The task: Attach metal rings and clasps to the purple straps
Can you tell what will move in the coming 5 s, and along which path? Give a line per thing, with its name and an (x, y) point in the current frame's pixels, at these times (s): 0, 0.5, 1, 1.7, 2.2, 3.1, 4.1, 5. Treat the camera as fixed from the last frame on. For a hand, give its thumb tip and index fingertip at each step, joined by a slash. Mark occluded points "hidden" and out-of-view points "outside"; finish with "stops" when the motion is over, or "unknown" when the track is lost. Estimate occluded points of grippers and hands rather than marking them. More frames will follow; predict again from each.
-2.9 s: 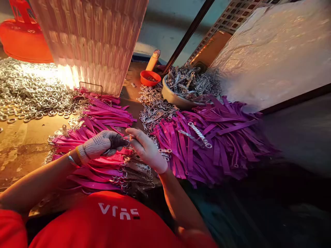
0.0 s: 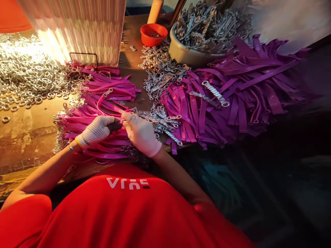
purple strap with ring: (100, 107) (98, 109) (102, 117) hidden hidden hidden hidden hidden
purple strap with ring: hidden hidden hidden hidden hidden hidden (99, 107) (94, 120)
small metal ring: (123, 122) (129, 126) (134, 129) hidden hidden hidden hidden hidden
small metal ring: hidden hidden hidden (114, 124) (117, 128) (123, 119) (120, 117) (133, 131)
silver metal clasp: hidden hidden hidden (140, 115) (121, 128) hidden hidden hidden
left hand: (120, 129)/(120, 131) (116, 129)/(117, 134) (71, 116)/(78, 105) (115, 122)/(116, 124) (116, 126)/(114, 132) unknown
right hand: (124, 124)/(122, 115) (120, 129)/(123, 127) (135, 125)/(138, 124) (144, 109)/(140, 106) (119, 128)/(117, 126) (123, 121)/(123, 123) (123, 116)/(119, 111) (133, 132)/(136, 130)

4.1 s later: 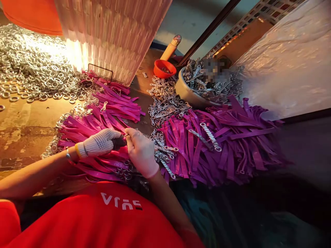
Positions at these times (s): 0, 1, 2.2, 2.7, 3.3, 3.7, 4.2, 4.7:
purple strap with ring: (108, 121) (99, 132) hidden hidden hidden hidden hidden hidden
small metal ring: (126, 136) (134, 154) hidden hidden hidden hidden hidden hidden
right hand: (129, 137)/(125, 129) (135, 156)/(137, 153) (156, 148)/(155, 148) (152, 148)/(154, 146) (150, 148)/(148, 140) (127, 155)/(126, 145) (125, 156)/(118, 146) (127, 153)/(129, 159)

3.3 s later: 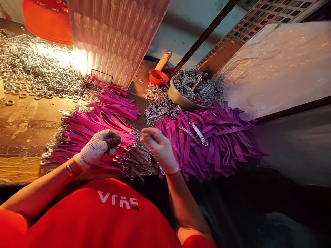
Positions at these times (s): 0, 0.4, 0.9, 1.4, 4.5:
left hand: (122, 139)/(118, 142) (122, 140)/(122, 135) (123, 138)/(122, 131) (128, 137)/(126, 136) unknown
right hand: (145, 136)/(143, 131) (125, 140)/(124, 133) (124, 141)/(117, 133) (125, 141)/(126, 147) (156, 135)/(154, 137)

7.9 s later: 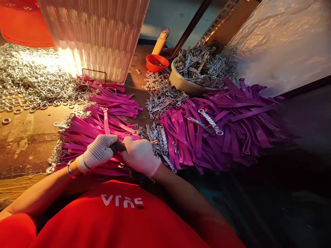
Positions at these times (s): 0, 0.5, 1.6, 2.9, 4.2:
small metal ring: (130, 144) (137, 149) hidden hidden hidden
small metal ring: hidden hidden (109, 137) (129, 138) hidden
left hand: (121, 145)/(120, 151) (80, 127)/(84, 123) (106, 127)/(117, 124) (135, 107)/(134, 106) (117, 153)/(118, 154)
right hand: (121, 147)/(126, 146) (137, 147)/(141, 151) (128, 136)/(124, 128) (132, 140)/(129, 142) (126, 147)/(122, 142)

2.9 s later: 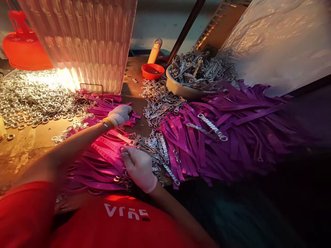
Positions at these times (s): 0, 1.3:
left hand: (131, 116)/(131, 115) (112, 165)/(113, 167)
right hand: (125, 153)/(124, 153) (121, 159)/(118, 153)

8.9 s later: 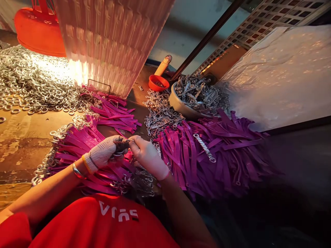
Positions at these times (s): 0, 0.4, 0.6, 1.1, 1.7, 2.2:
dull silver metal link clasp: (127, 141) (127, 143) (144, 133) hidden hidden hidden
purple strap with ring: hidden hidden hidden hidden (136, 108) (121, 130)
left hand: (129, 144)/(125, 148) (127, 138)/(126, 139) (121, 128)/(123, 129) unknown
right hand: (130, 141)/(126, 145) (131, 139)/(127, 145) (141, 134)/(136, 138) (131, 146)/(128, 148) (136, 141)/(133, 136) (123, 138)/(121, 136)

